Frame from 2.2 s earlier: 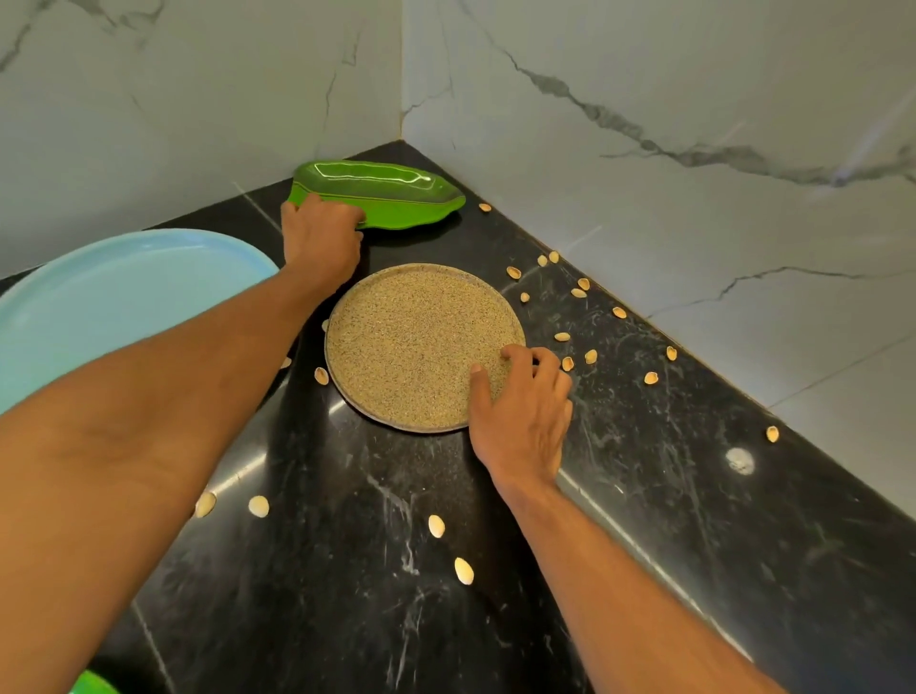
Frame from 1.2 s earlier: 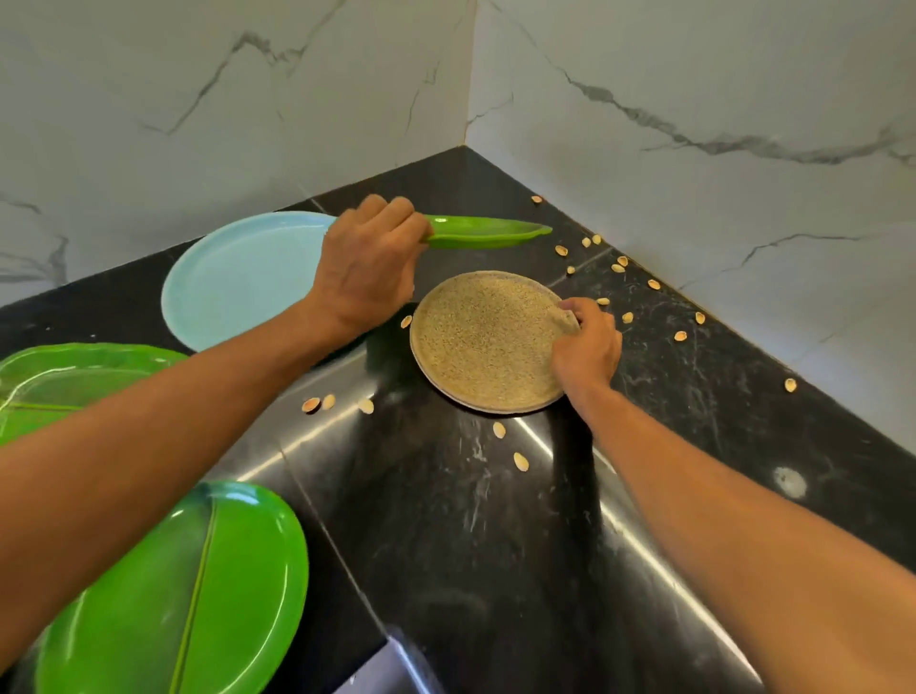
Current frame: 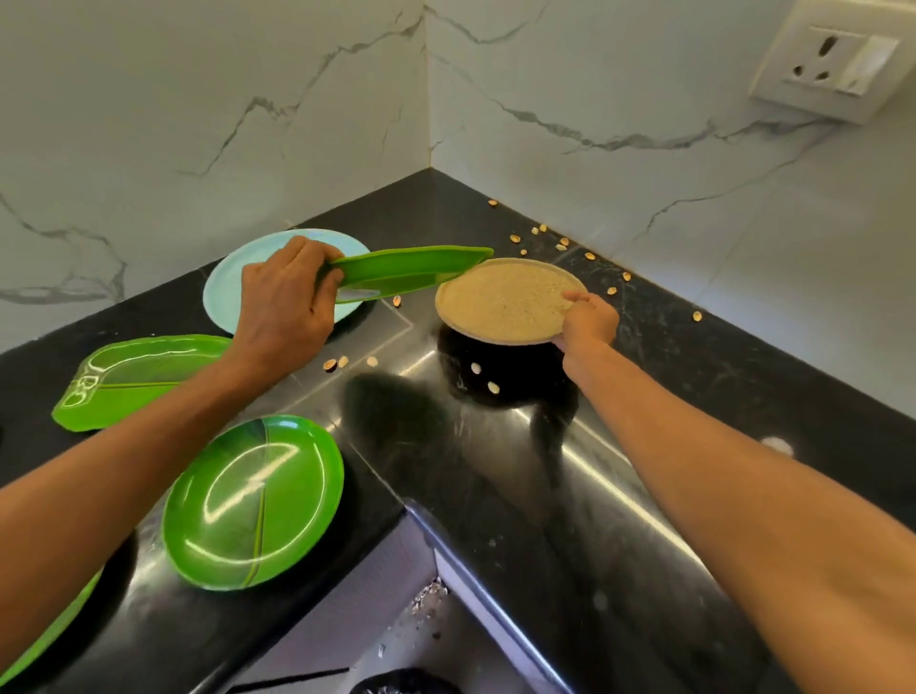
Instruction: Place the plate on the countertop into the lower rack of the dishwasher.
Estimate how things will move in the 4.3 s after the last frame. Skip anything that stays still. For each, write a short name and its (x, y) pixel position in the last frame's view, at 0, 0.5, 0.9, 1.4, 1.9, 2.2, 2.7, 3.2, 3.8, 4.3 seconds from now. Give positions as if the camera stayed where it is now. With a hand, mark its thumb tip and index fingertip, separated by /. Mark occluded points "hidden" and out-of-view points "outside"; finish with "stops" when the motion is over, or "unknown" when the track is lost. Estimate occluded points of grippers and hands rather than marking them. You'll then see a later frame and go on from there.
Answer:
beige speckled round plate: (510, 301) (583, 374) (634, 692) hidden hidden hidden hidden outside outside outside
narrow green leaf-shaped plate: (405, 269) (330, 413) outside outside outside outside outside outside outside outside
left hand: (333, 272)/(334, 263) (221, 451)/(211, 431) outside outside outside outside outside outside outside outside
right hand: (571, 317)/(560, 294) (595, 452)/(641, 375) outside/(763, 666) unknown

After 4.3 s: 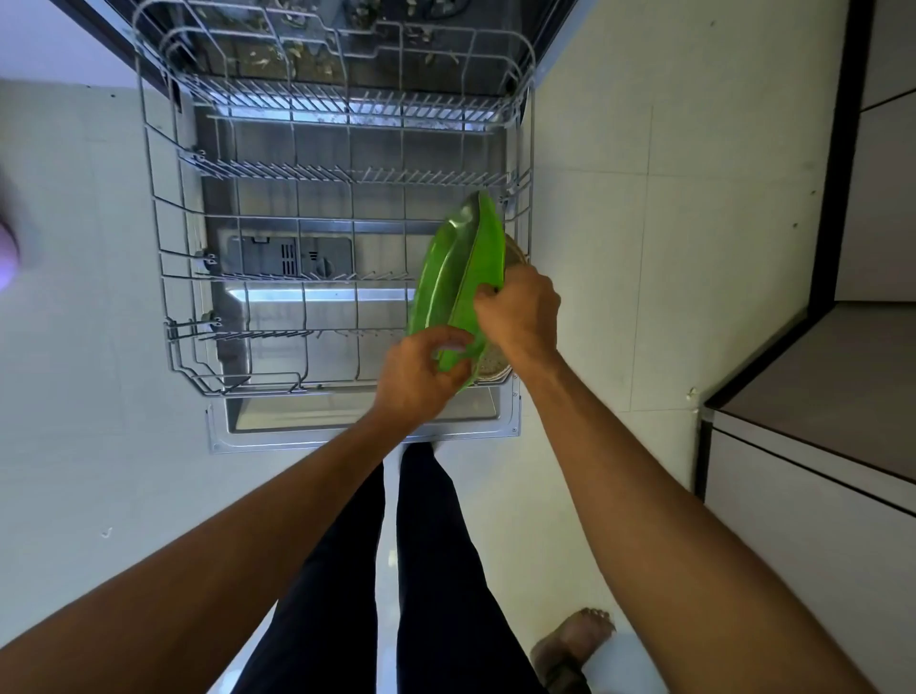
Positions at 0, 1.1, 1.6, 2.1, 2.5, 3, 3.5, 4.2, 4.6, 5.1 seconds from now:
narrow green leaf-shaped plate: (458, 283) (432, 300) (429, 289) stops
left hand: (468, 360)/(470, 343) (364, 388)/(356, 393) (364, 389)/(357, 390) (304, 388)/(312, 386) outside unknown
right hand: (490, 288)/(492, 285) (425, 293)/(436, 295) (422, 270)/(440, 272) (435, 306)/(442, 323) (226, 337)/(243, 355) unknown

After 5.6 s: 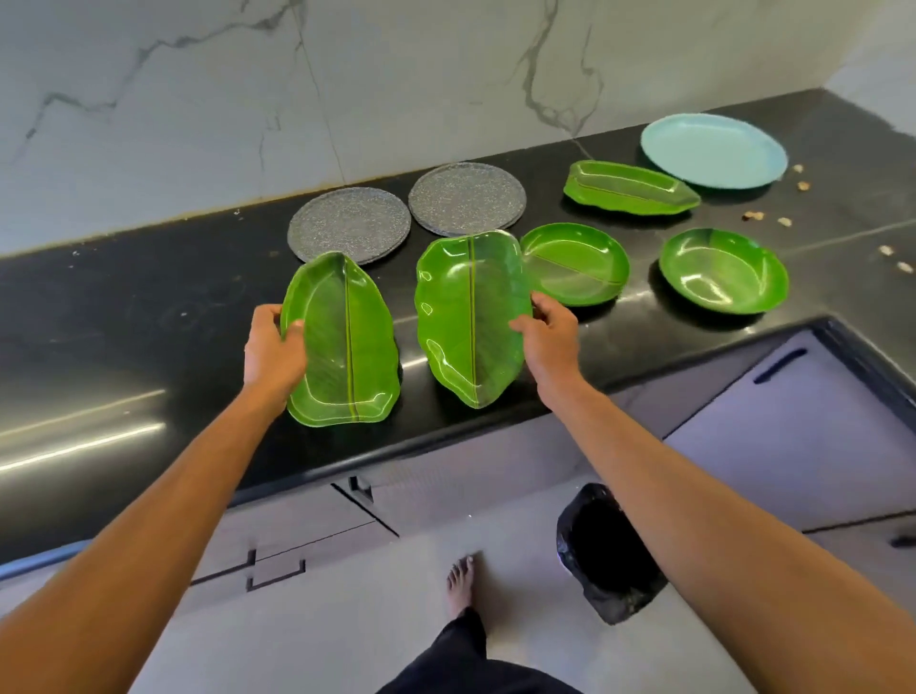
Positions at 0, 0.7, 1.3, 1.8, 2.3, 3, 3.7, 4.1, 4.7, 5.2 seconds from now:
pointed green leaf-shaped plate: (339, 341) (597, 628) outside outside outside outside outside outside outside outside
scalloped green leaf-shaped plate: (474, 316) outside outside outside outside outside outside outside outside outside
left hand: (296, 319)/(289, 315) (578, 596)/(576, 574) outside outside outside outside outside outside outside outside
right hand: (514, 328)/(507, 305) outside outside outside outside outside outside outside outside outside

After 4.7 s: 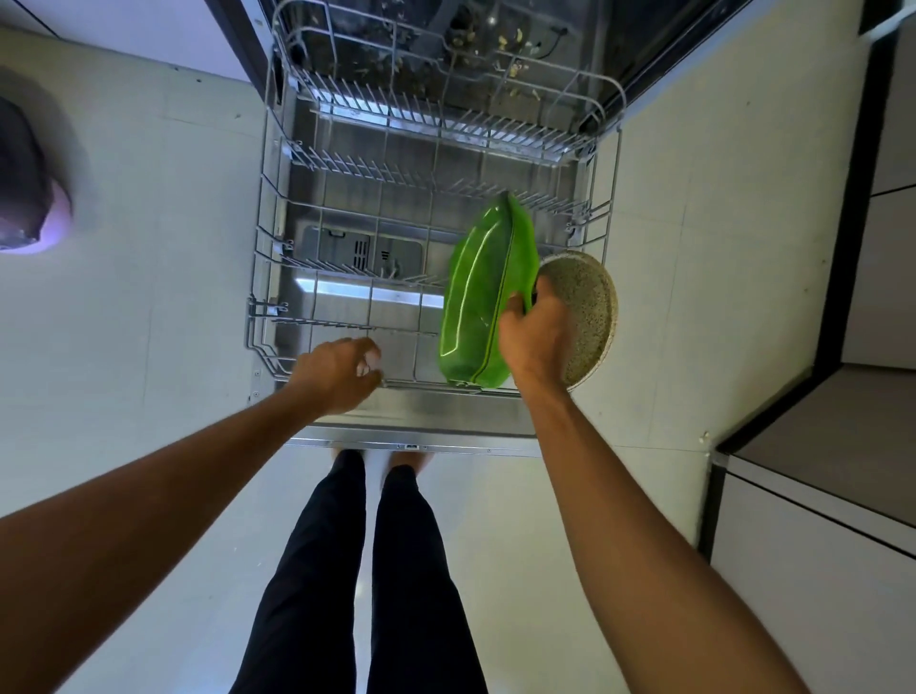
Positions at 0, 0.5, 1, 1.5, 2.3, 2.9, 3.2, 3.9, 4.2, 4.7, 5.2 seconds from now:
pointed green leaf-shaped plate: (487, 293) (462, 293) (437, 300) stops
left hand: (383, 372)/(376, 357) (363, 389)/(359, 386) (335, 382)/(339, 360) (343, 395)/(341, 379) (275, 385)/(283, 385) outside unknown
right hand: (517, 296)/(517, 287) (474, 299)/(488, 278) (451, 306)/(461, 289) (440, 304)/(460, 278) (455, 323)/(454, 335) outside/(7, 385) unknown

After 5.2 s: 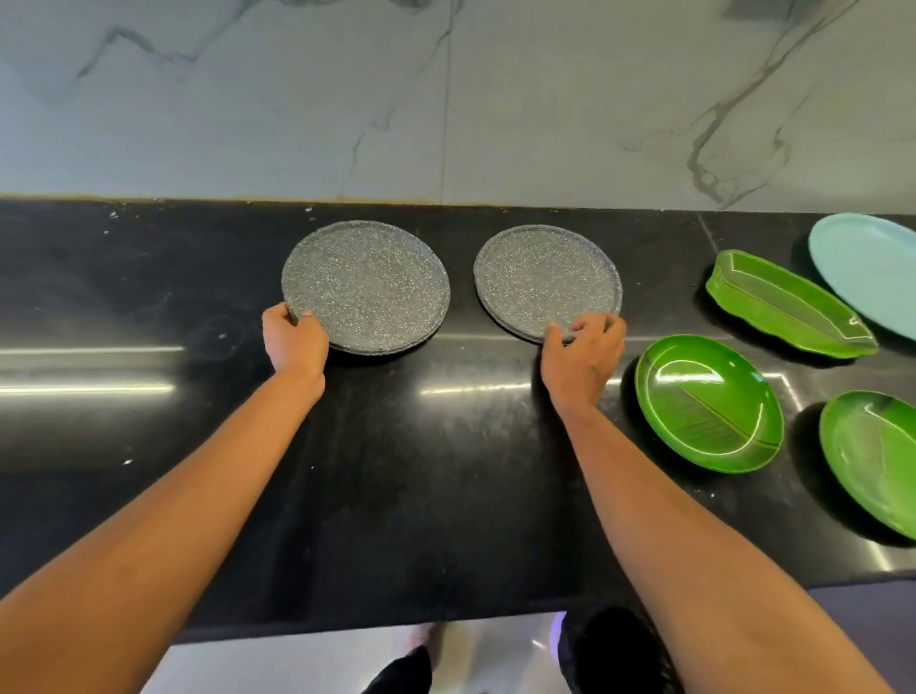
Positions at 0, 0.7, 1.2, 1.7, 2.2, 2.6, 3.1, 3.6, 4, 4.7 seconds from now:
gray speckled round plate: (365, 286) (337, 297) (333, 304) (314, 377) (414, 629) outside outside outside outside outside
gray speckled round plate: (547, 283) (505, 329) (506, 329) (524, 360) (621, 668) outside outside outside outside outside
left hand: (306, 319)/(309, 312) (282, 330)/(264, 323) (280, 336)/(261, 323) (229, 369)/(233, 351) (385, 539)/(406, 498) outside outside outside outside outside
right hand: (557, 327)/(573, 331) (569, 345)/(597, 327) (575, 346)/(582, 338) (604, 367)/(605, 364) outside outside outside outside outside outside

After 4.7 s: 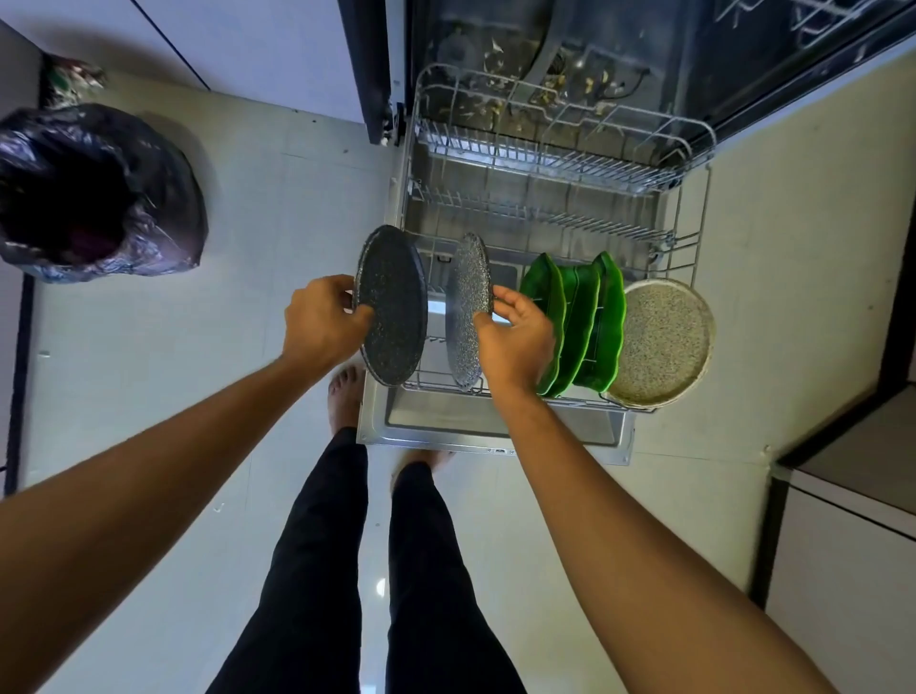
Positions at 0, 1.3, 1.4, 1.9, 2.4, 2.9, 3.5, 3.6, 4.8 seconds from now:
gray speckled round plate: (391, 305) (405, 302) (404, 301) (404, 303) (402, 301) (404, 305) (381, 327) (381, 327) hidden
gray speckled round plate: (468, 310) (442, 292) (428, 295) (460, 307) (435, 289) (437, 296) (417, 325) (417, 325) hidden
left hand: (373, 300)/(362, 287) (399, 307)/(388, 290) (399, 309)/(390, 293) (399, 308)/(389, 291) (394, 312)/(391, 292) (396, 319)/(383, 312) (239, 332)/(250, 324) (176, 320)/(193, 313) unknown
right hand: (478, 310)/(496, 291) (442, 319)/(456, 291) (426, 332)/(429, 309) (468, 329)/(469, 335) (420, 305)/(429, 295) (410, 347)/(441, 331) (421, 321)/(431, 340) (393, 303)/(403, 309) unknown

